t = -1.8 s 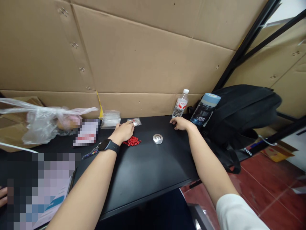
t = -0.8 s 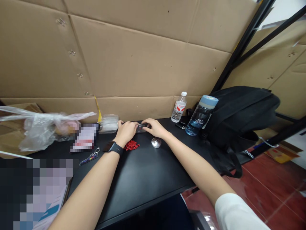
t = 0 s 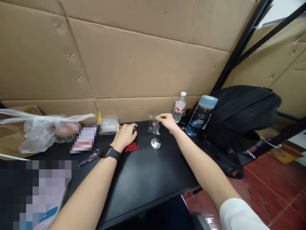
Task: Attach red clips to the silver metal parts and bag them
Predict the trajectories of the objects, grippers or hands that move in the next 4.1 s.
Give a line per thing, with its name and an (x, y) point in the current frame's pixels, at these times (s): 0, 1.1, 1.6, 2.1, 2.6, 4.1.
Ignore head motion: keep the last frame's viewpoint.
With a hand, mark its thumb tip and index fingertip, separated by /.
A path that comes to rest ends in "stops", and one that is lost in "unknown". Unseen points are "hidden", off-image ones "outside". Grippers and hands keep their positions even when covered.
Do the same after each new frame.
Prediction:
small clear plastic bag: (154, 125) (148, 125) (112, 123) (109, 121) stops
round silver metal disc: (154, 127) (150, 127) (150, 130) stops
left hand: (135, 131)/(137, 128) (144, 131)/(146, 133) (109, 130)/(112, 130) (109, 132)/(110, 128) (111, 132)/(115, 124) (123, 127)/(123, 126)
right hand: (156, 118)/(155, 119) (148, 123)/(151, 120) (150, 122)/(151, 123) (149, 128)/(149, 129) (155, 132)/(150, 128) (148, 127)/(148, 128)

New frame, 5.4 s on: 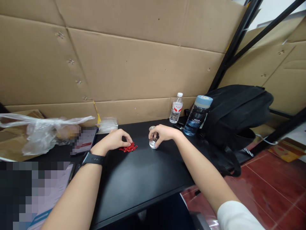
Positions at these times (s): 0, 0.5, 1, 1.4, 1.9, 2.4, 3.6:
round silver metal disc: (152, 129) (152, 129) (152, 129) (153, 129) (145, 129) (145, 129) (153, 142)
left hand: (131, 144)/(132, 144) (101, 127)/(95, 123) (93, 135)/(92, 132) (97, 134)/(95, 130) (141, 130)/(143, 128) (141, 129)/(143, 129) (132, 143)/(131, 142)
right hand: (156, 149)/(151, 141) (157, 150)/(150, 141) (154, 146)/(150, 139) (155, 133)/(151, 126) (146, 136)/(142, 124) (142, 137)/(141, 123) (157, 149)/(150, 140)

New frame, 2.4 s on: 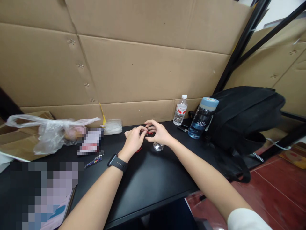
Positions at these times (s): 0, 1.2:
round silver metal disc: (150, 130) (157, 145)
left hand: (146, 131)/(147, 131) (136, 144)/(135, 144)
right hand: (147, 139)/(145, 125) (161, 151)/(155, 142)

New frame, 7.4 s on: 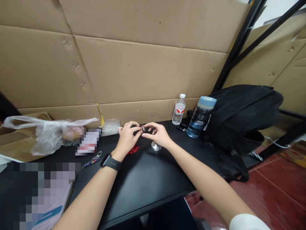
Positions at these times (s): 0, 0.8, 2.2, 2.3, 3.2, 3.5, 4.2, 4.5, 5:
round silver metal disc: (145, 129) (145, 129) (146, 130) (145, 130) (148, 135) (141, 134) (139, 133) stops
round silver metal disc: (156, 146) (156, 146) (156, 146) (156, 146) (156, 146) (156, 146) (156, 144) (155, 142) (145, 129)
left hand: (141, 130)/(143, 131) (142, 130)/(143, 131) (143, 131)/(144, 132) (142, 129)/(145, 128) (146, 134)/(146, 133) (141, 132)/(142, 133) (138, 148)/(137, 147) (140, 146)/(139, 147) (143, 131)/(143, 130)
right hand: (143, 136)/(144, 128) (143, 136)/(144, 128) (148, 132)/(147, 132) (148, 131)/(147, 130) (148, 132)/(148, 132) (150, 131)/(150, 132) (158, 152)/(153, 144) (159, 149)/(153, 141) (144, 138)/(145, 125)

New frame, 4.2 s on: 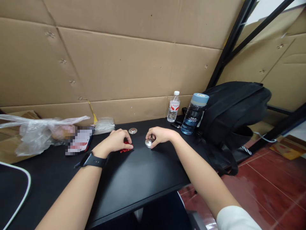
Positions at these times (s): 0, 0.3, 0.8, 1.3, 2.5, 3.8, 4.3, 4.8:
round silver metal disc: (149, 142) (148, 140) (138, 126) (136, 128) (137, 130) (139, 132) stops
small red clip: hidden hidden (135, 127) (134, 127) (137, 129) (141, 130) stops
left hand: (132, 146)/(130, 145) (133, 144)/(132, 145) (136, 129)/(136, 127) (134, 128)/(135, 129) (138, 130)/(137, 131) (137, 139)/(136, 127) unknown
right hand: (152, 149)/(147, 141) (152, 147)/(147, 139) (136, 136)/(137, 123) (134, 135)/(139, 129) (138, 130)/(140, 132) (142, 128)/(144, 130) (145, 129)/(145, 131) (146, 142)/(144, 135)

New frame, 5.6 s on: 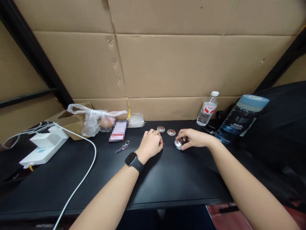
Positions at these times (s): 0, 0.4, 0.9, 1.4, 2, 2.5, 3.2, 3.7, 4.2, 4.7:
round silver metal disc: (179, 143) (177, 135) (169, 131) (165, 131) (164, 132) (165, 132) (166, 131) (165, 136) (182, 131) hidden
small red clip: hidden (163, 135) (164, 130) (163, 129) (163, 130) (163, 131) (166, 131) (168, 134) (183, 130) hidden
left hand: (162, 142)/(161, 145) (163, 136)/(163, 137) (164, 132)/(165, 133) (162, 132)/(163, 131) (162, 133)/(163, 132) (161, 133)/(163, 132) (163, 134)/(164, 133) (166, 138)/(168, 133) (155, 134)/(158, 133) (166, 137)/(167, 135)
right hand: (183, 150)/(176, 143) (178, 142)/(171, 132) (167, 138)/(167, 128) (166, 138)/(164, 129) (165, 139)/(165, 131) (165, 139)/(165, 131) (168, 134)/(168, 136) (172, 133)/(171, 135) (185, 129)/(186, 130) (174, 131)/(174, 133)

